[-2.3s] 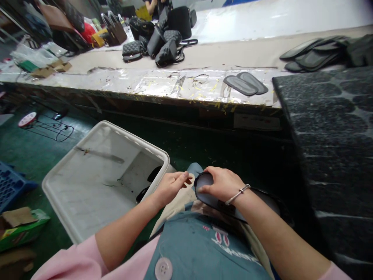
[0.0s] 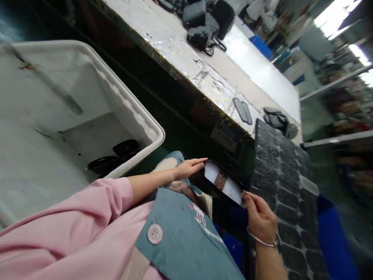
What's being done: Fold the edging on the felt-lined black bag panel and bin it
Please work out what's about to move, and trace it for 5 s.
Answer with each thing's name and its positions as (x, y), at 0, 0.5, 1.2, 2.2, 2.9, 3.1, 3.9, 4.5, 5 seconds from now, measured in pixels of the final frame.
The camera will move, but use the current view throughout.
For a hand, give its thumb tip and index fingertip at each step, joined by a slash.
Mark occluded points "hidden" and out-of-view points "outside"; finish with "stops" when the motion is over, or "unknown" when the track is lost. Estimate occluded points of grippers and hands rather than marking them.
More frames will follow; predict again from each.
black oval bag panel with pale lining and brown strip: (221, 183) (218, 178) (219, 181) (218, 182) (217, 181) (219, 184) (214, 182) stops
right hand: (244, 196)/(241, 193) (239, 196)/(238, 201) (240, 194)/(242, 194) (241, 189)/(245, 183) (231, 176)/(226, 172) (227, 173)/(227, 165) (207, 160)/(207, 161) (205, 171)/(206, 157) (203, 170)/(207, 153)

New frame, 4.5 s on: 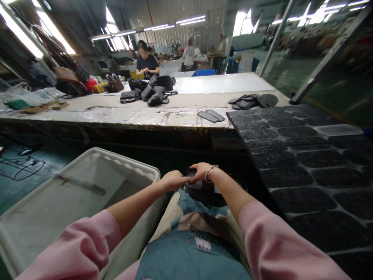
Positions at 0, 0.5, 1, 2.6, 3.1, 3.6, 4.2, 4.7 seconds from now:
black oval bag panel with pale lining and brown strip: (209, 189) (210, 188) (204, 189) (209, 182) (208, 183) (209, 184) stops
left hand: (189, 179)/(182, 189) (188, 179)/(185, 184) (186, 195)/(190, 189) (189, 172)/(193, 170) (193, 169)/(195, 169) (188, 173)/(189, 174) (187, 176)/(186, 175) (189, 176)/(186, 178)
right hand: (190, 182)/(189, 170) (189, 182)/(189, 166) (196, 183)/(201, 181) unknown

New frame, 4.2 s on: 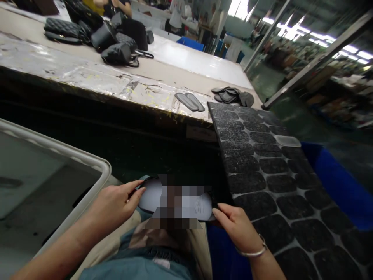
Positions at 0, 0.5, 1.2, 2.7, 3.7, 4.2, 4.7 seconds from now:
left hand: (143, 188)/(143, 182) (145, 190)/(143, 186) (143, 189)/(142, 187) (163, 179)/(167, 177) (180, 181)/(176, 181) (178, 183)/(184, 188) (171, 181)/(174, 184)
right hand: (213, 209)/(223, 224) (215, 202)/(215, 207) (215, 207)/(227, 221) (201, 190)/(199, 184) (202, 187)/(201, 188) (200, 188)/(195, 184) (204, 192)/(208, 197)

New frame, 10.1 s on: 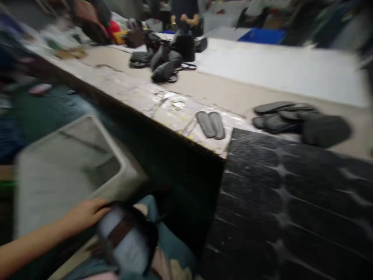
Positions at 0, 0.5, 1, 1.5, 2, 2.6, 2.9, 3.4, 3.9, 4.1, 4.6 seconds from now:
black oval bag panel with pale lining and brown strip: hidden (121, 243) (111, 232) (104, 240) (101, 240) (100, 237) (101, 238) (99, 248) (99, 249) (95, 250) (104, 253)
grey oval felt insert: hidden hidden outside (121, 262) (133, 259) (129, 271) (130, 268) (126, 252) (125, 248) (126, 247) (108, 249)

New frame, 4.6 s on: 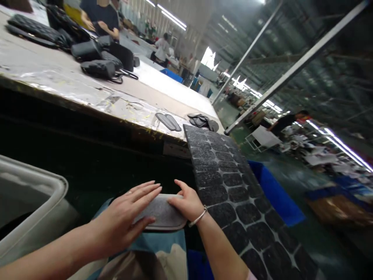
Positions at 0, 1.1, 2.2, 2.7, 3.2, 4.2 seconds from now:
left hand: (148, 216)/(161, 190) (177, 218)/(184, 203) (175, 240)/(178, 207) (174, 237)/(176, 206) (172, 222)/(175, 205) (167, 222)/(174, 206)
right hand: (169, 200)/(174, 181) (181, 200)/(177, 202) (180, 198)/(179, 201) (184, 213)/(190, 225) (182, 225)/(184, 234) (180, 229)/(183, 242)

